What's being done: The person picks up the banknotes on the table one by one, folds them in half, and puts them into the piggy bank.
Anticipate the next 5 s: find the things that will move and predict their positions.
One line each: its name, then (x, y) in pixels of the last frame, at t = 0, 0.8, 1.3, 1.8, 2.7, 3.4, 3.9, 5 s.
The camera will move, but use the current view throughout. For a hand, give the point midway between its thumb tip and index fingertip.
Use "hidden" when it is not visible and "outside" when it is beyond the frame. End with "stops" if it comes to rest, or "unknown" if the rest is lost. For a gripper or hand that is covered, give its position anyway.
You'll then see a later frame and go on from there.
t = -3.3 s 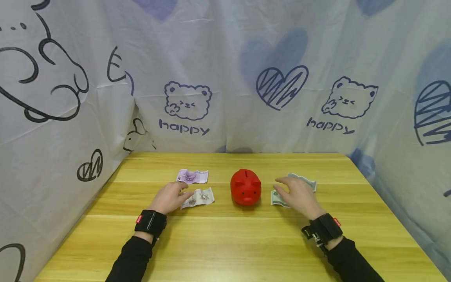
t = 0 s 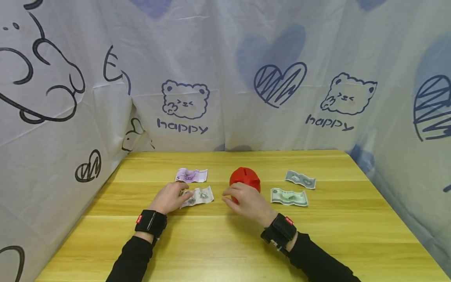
pale gray banknote: (198, 196) (198, 196) (197, 196) (197, 196) (196, 196) (195, 191) (195, 188) (197, 186)
right hand: (222, 196) (210, 202) (207, 202) (207, 203) (209, 199) (208, 199) (205, 188) (206, 186)

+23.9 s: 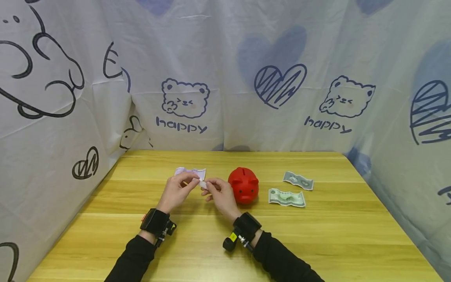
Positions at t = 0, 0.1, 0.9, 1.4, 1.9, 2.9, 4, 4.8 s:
left hand: (199, 177) (199, 178) (200, 175) (200, 177) (202, 177) (205, 184) stops
right hand: (204, 181) (204, 182) (200, 187) (199, 189) (201, 187) (204, 181) stops

